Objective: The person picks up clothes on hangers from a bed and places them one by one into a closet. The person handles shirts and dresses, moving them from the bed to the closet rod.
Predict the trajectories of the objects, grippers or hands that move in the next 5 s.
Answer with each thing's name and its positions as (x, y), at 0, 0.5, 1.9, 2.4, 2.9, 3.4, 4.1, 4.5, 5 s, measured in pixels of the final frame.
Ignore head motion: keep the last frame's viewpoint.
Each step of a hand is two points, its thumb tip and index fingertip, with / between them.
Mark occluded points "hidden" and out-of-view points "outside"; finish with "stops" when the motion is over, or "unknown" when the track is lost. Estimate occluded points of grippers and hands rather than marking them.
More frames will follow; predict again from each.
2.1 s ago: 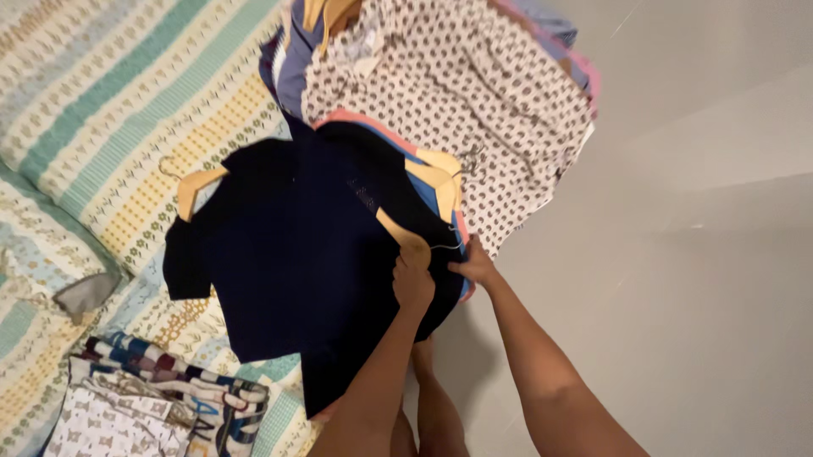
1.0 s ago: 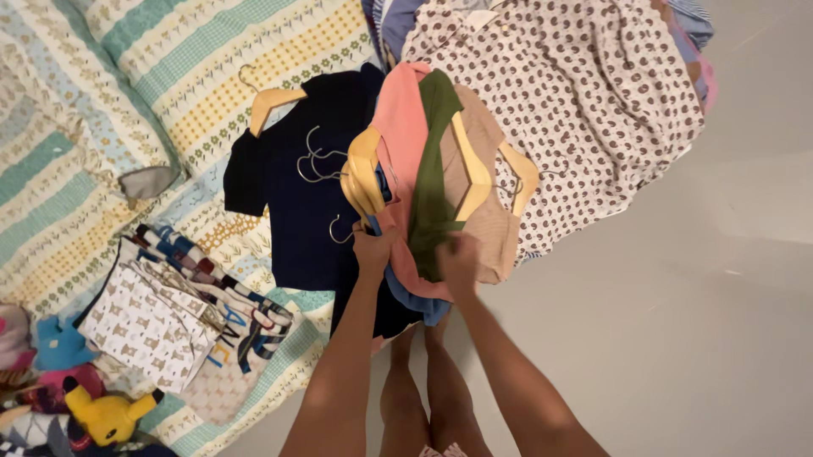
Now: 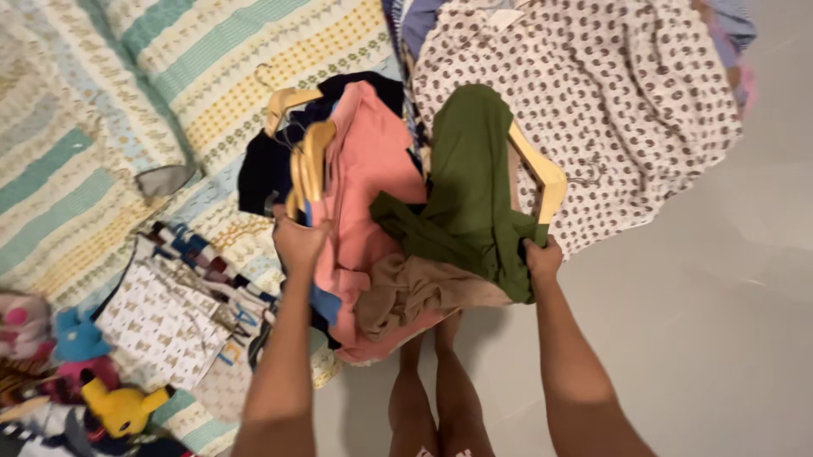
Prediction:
olive green buttoned top on wooden hanger: (473, 197) (485, 211) (380, 454) outside hidden hidden outside outside outside
beige ribbed top on wooden hanger: (426, 289) (456, 309) (463, 315) stops
salmon pink top on wooden hanger: (366, 203) (375, 132) outside outside outside outside outside outside hidden
blue top on wooden hanger: (324, 305) (359, 148) outside outside outside outside outside outside hidden
navy top on wooden hanger: (318, 324) (323, 240) hidden hidden hidden hidden hidden hidden hidden
left hand: (329, 216)/(288, 209) (435, 231)/(398, 216) outside unknown
right hand: (527, 238)/(540, 233) (542, 279)/(561, 267) (743, 408)/(788, 411) unknown

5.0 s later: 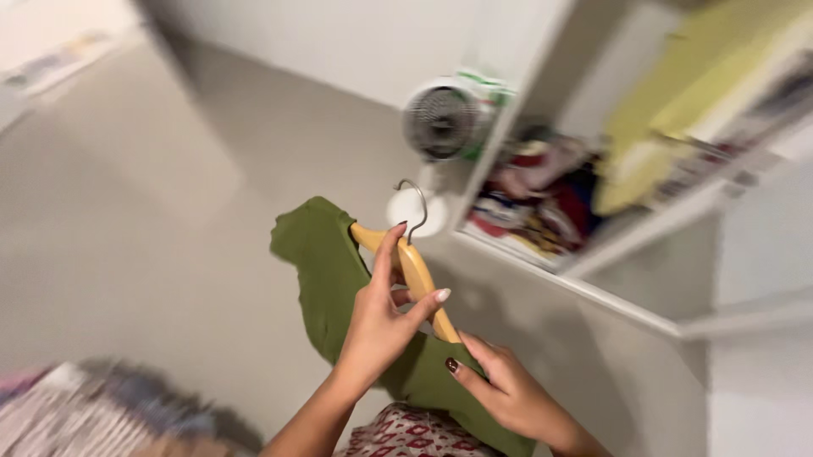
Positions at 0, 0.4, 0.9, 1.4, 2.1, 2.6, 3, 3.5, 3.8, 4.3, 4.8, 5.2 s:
olive green buttoned top on wooden hanger: (337, 298) (540, 271) (646, 139) (698, 61) (676, 76) (675, 78) (662, 77) (728, 17) stops
left hand: (444, 294)/(399, 224) (626, 190)/(611, 120) (756, 47)/outside outside outside outside outside (728, 39)/outside (659, 107)/(631, 70) (501, 298)/(449, 289) outside outside
right hand: (452, 363)/(438, 332) (595, 288)/(614, 256) (689, 125)/(718, 104) outside outside outside outside (752, 64)/(799, 10) (686, 122)/(711, 67) (514, 273)/(487, 220) outside outside

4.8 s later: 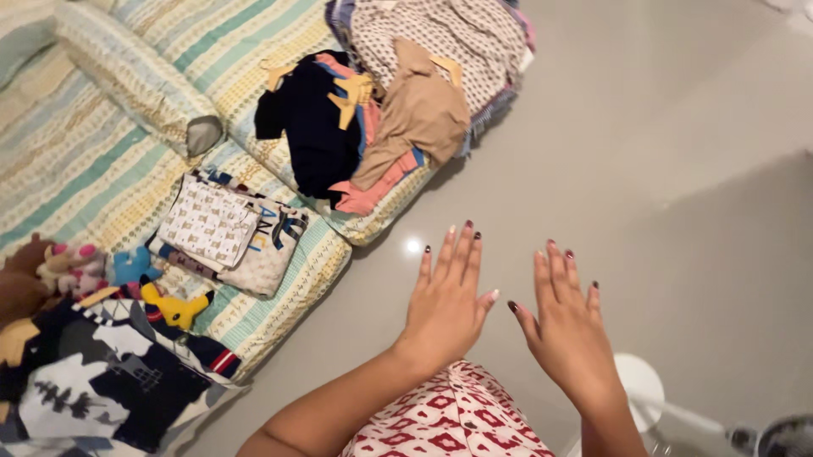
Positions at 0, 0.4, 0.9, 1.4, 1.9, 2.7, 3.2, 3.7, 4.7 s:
beige ribbed top on wooden hanger: (417, 117) (417, 117) (417, 117) (400, 136) (395, 115) outside (472, 69) (529, 188) outside
left hand: (493, 295)/(474, 241) (380, 174)/(355, 142) (367, 119)/(355, 93) (381, 123)/(373, 105) (382, 115)/(373, 96) outside (509, 9)/outside (599, 159)/(640, 141) outside
right hand: (516, 307)/(541, 254) (415, 166)/(418, 127) (401, 116)/(403, 96) (424, 130)/(437, 129) (431, 127)/(436, 121) (454, 32)/(455, 8) (502, 90)/(516, 88) (533, 214)/(575, 214) outside

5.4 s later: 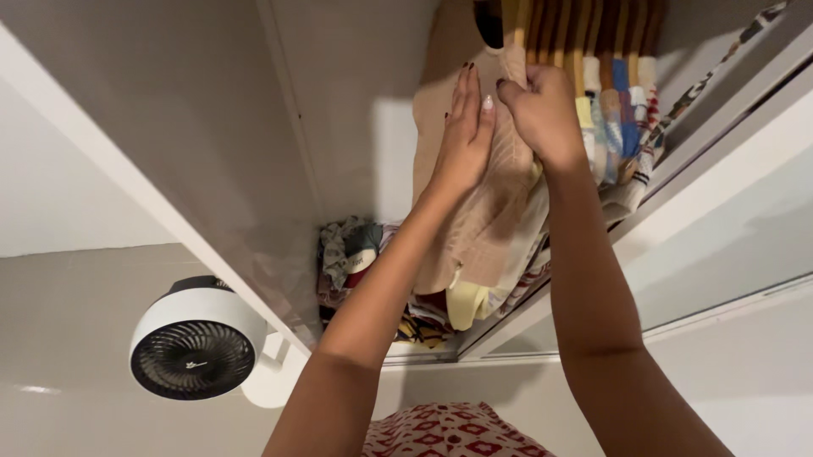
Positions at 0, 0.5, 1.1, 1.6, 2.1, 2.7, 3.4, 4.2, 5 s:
beige ribbed top on wooden hanger: (489, 203) (455, 214) (462, 206) stops
left hand: (490, 104)/(472, 70) (446, 69)/(456, 57) (477, 124)/(443, 86) (417, 414)/(359, 390) outside outside outside outside outside
right hand: (507, 88)/(507, 93) (481, 95)/(500, 63) (498, 197)/(514, 134) (457, 360)/(429, 303) outside outside outside outside unknown

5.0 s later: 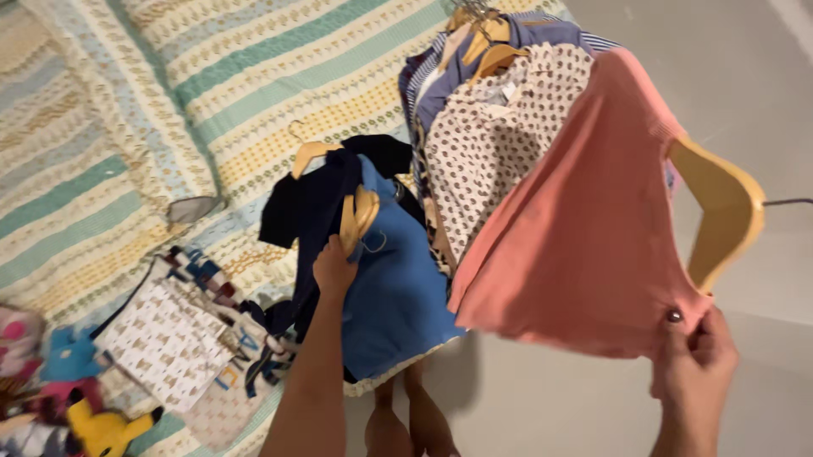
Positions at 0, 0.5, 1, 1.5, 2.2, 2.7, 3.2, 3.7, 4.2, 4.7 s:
salmon pink top on wooden hanger: (591, 241) (532, 265) outside outside outside hidden hidden outside outside hidden
navy top on wooden hanger: (324, 228) (341, 253) (367, 221) stops
left hand: (352, 257)/(337, 242) (430, 275)/(416, 246) outside unknown
right hand: (672, 317)/(671, 309) (583, 336)/(590, 314) outside outside outside unknown

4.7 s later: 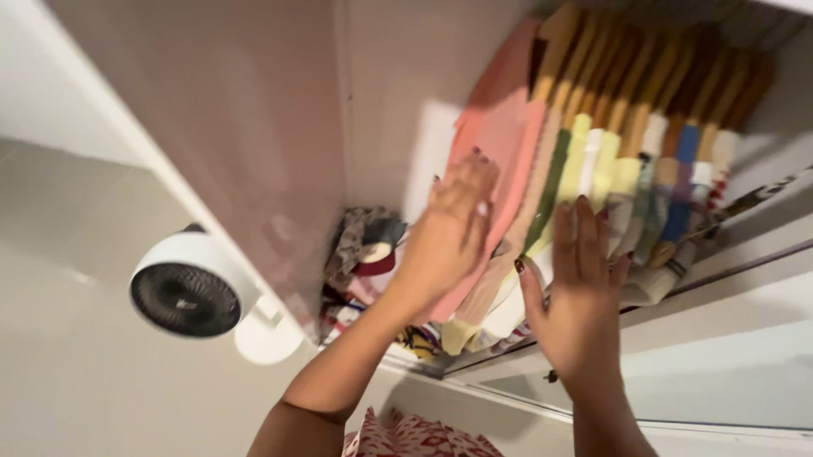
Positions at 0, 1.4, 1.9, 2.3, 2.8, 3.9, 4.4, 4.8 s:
left hand: (479, 211)/(481, 168) outside outside outside outside outside unknown
right hand: (524, 267)/(565, 213) outside outside outside outside outside outside unknown

